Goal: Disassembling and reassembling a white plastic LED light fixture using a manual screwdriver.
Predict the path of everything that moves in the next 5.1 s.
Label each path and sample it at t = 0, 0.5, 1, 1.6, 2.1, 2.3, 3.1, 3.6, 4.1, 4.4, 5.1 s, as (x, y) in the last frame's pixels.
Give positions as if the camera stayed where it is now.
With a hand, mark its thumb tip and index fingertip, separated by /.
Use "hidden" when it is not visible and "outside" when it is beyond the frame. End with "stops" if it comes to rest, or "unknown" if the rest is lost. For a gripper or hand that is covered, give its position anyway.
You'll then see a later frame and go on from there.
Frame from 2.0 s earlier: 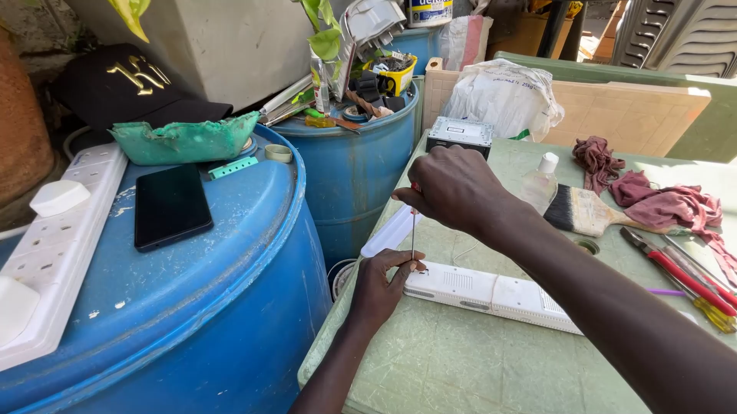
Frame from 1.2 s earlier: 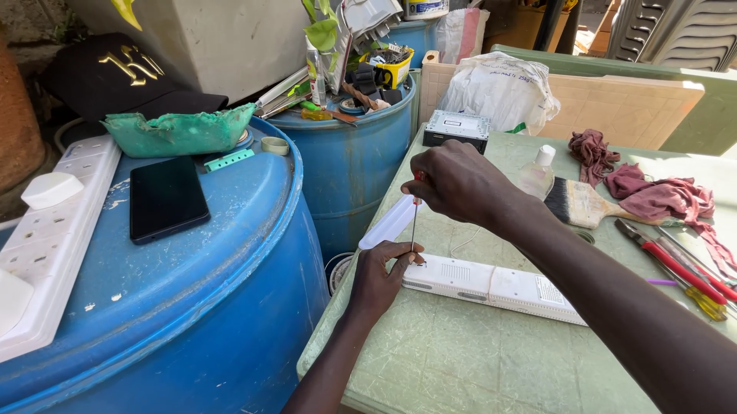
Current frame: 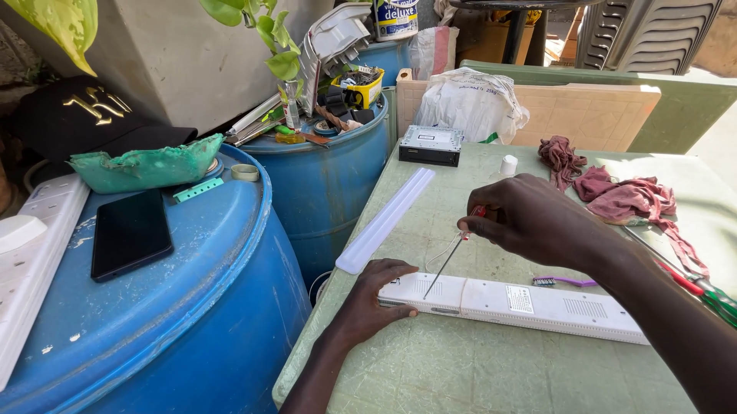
thin red-handled screwdriver: (456, 246) (441, 246) (434, 245) (433, 245) (432, 247) (429, 245) (432, 250) (427, 248) (430, 247) (433, 251) (425, 255)
left hand: (419, 313)/(417, 268) (427, 290)/(431, 283) (427, 285)/(432, 279) (428, 284)/(432, 280) (434, 283)/(438, 281) (429, 280)/(440, 280) (433, 284)/(442, 287) (431, 284)/(441, 286) (431, 287)/(441, 287) (432, 287)/(440, 285) (428, 293)/(439, 293)
right hand: (460, 225)/(476, 235) (442, 230)/(451, 236) (441, 224)/(439, 230) (439, 226)/(436, 231) (409, 222)/(467, 232) (437, 213)/(437, 222) (429, 227)/(428, 214) (421, 227)/(412, 211) (434, 214)/(421, 210) (424, 224)/(440, 222) (430, 231)/(421, 220)

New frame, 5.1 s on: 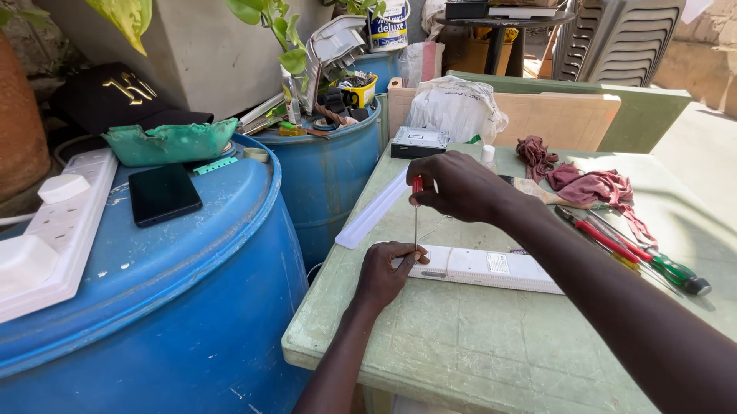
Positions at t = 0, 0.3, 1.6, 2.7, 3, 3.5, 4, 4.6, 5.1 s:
thin red-handled screwdriver: (416, 214) (422, 215) (422, 220) (420, 218) (421, 220) (425, 222) (582, 251) (564, 275) (544, 272)
left hand: (418, 254)/(427, 253) (417, 255)/(426, 256) (416, 258)/(425, 258) (417, 258)/(426, 257) (416, 256)/(425, 256) (419, 259)/(428, 255) (442, 285)/(449, 255) (434, 286)/(436, 247) (436, 261)/(430, 246)
right hand: (420, 192)/(412, 185) (420, 193)/(421, 193) (414, 195)/(436, 198) (415, 203)/(415, 202) (416, 204)/(425, 203) (419, 207)/(431, 205) (596, 242)/(596, 243) (585, 264)/(574, 270) (571, 270)/(557, 268)

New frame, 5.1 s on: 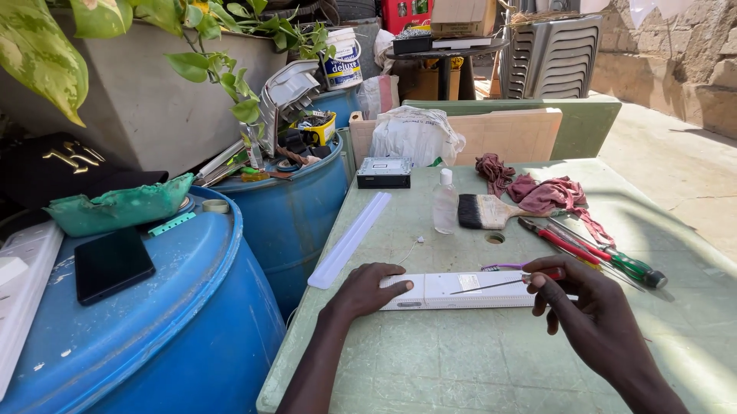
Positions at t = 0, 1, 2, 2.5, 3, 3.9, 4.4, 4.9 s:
white plastic LED light fixture: (461, 289) (470, 294) (472, 299) (470, 305) (469, 307) (468, 307) (466, 304) (463, 301)
thin red-handled screwdriver: (510, 283) (534, 333) (574, 326) (566, 334) (563, 333) (560, 335) (531, 326) (529, 320)
left hand: (410, 284)/(403, 270) (449, 303)/(439, 282) (452, 318)/(444, 289) (456, 322)/(448, 293) (456, 322)/(449, 296) (441, 327)/(438, 294) (427, 324)/(429, 293) (428, 319)/(428, 289)
right hand: (534, 278)/(522, 277) (562, 342)/(548, 332) (495, 330)/(488, 283) (490, 318)/(487, 283) (491, 319)/(488, 289) (472, 329)/(474, 287) (456, 318)/(454, 290) (456, 315)/(453, 286)

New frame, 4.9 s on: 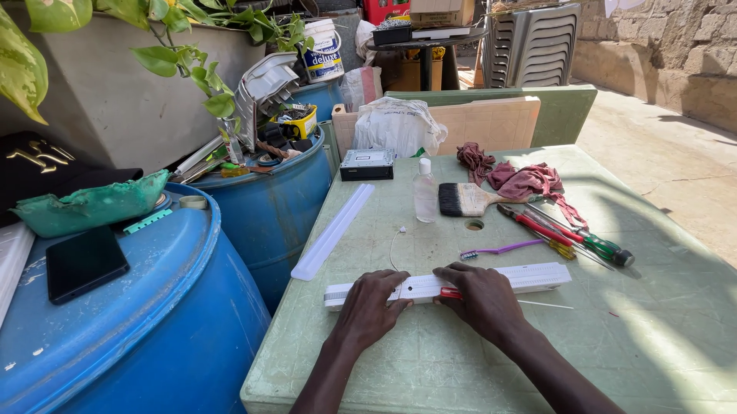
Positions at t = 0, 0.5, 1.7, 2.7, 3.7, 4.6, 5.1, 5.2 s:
thin red-handled screwdriver: (507, 300) (496, 325) (503, 309) (479, 288) (439, 230) (424, 228) stops
left hand: (410, 304)/(410, 275) (407, 279)/(405, 264) (409, 277)/(407, 279) (408, 271)/(407, 281) (429, 269)/(432, 255) (426, 271)/(429, 266) (424, 266)/(433, 268) (422, 264)/(434, 267)
right hand: (437, 299)/(435, 271) (434, 315)/(434, 311) (457, 291)/(451, 290) (435, 285)/(426, 283) (436, 193)/(425, 205) (421, 207)/(409, 196) (417, 214)/(404, 203) (422, 211)/(408, 203)

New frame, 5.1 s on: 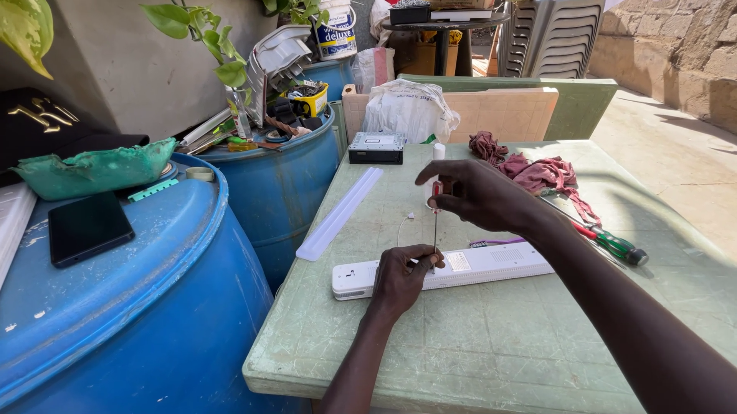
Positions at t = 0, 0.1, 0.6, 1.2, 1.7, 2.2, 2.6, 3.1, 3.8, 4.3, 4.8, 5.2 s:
white plastic LED light fixture: (450, 268) (451, 269) (452, 269) (450, 268) (452, 269) (452, 268) (453, 269) (453, 268) (453, 270) (450, 270) (445, 262) (467, 251)
thin red-handled screwdriver: (436, 216) (439, 217) (444, 219) (440, 219) (438, 220) (436, 220) (439, 221) (438, 220) (437, 225) (461, 209) (560, 276) (531, 285)
left hand: (434, 256)/(443, 259) (433, 255)/(444, 258) (440, 257)/(447, 261) (435, 259)/(445, 259) (434, 262)/(445, 263) (435, 261)/(445, 263) (434, 262)/(446, 266) (434, 260)/(446, 264) (434, 264)/(446, 265) (420, 267)/(426, 228) (415, 288)/(402, 260) (436, 278)/(432, 241)
right hand: (432, 202)/(419, 190) (437, 200)/(423, 190) (446, 198)/(433, 188) (432, 189)/(449, 199) (433, 203)/(439, 198) (431, 198)/(430, 201) (435, 195)/(435, 200) (438, 197)/(430, 197) (429, 206)/(440, 196) (468, 184)/(482, 195) (604, 271)/(594, 298) (557, 307)/(558, 301)

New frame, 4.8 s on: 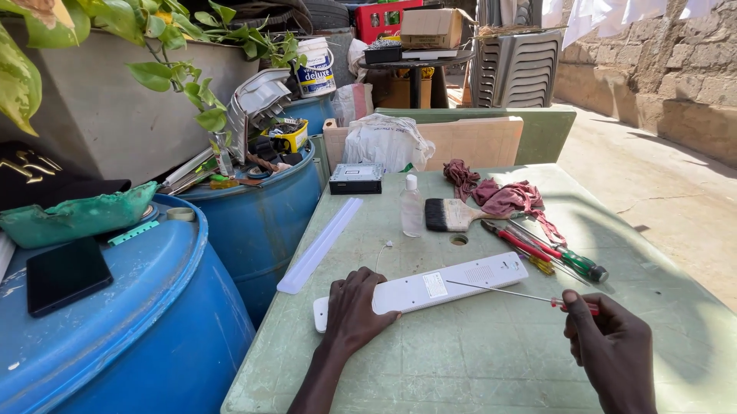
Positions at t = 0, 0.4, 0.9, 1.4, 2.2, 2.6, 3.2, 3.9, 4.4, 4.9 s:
white plastic LED light fixture: (426, 289) (446, 277) (452, 282) (453, 281) (452, 281) (451, 281) (449, 279) (447, 279) (442, 276) (434, 240)
thin red-handled screwdriver: (530, 297) (506, 307) (499, 324) (492, 338) (483, 327) (480, 328) (476, 329) (478, 320) (473, 320) (454, 303)
left hand: (399, 316)/(385, 288) (419, 304)/(413, 268) (428, 298)/(419, 264) (438, 289)/(423, 276) (441, 286)/(425, 269) (441, 287)/(425, 270) (441, 289)/(427, 275) (438, 287)/(424, 275) (436, 285)/(421, 275) (419, 264)/(401, 248)
right hand: (568, 291)/(562, 317) (531, 327)/(533, 321) (522, 341)/(521, 330) (513, 361)/(511, 355) (495, 348)/(496, 343) (488, 345)/(495, 348) (486, 342)/(499, 363) (480, 327)/(493, 333) (477, 324)/(484, 338) (458, 307)/(451, 325)

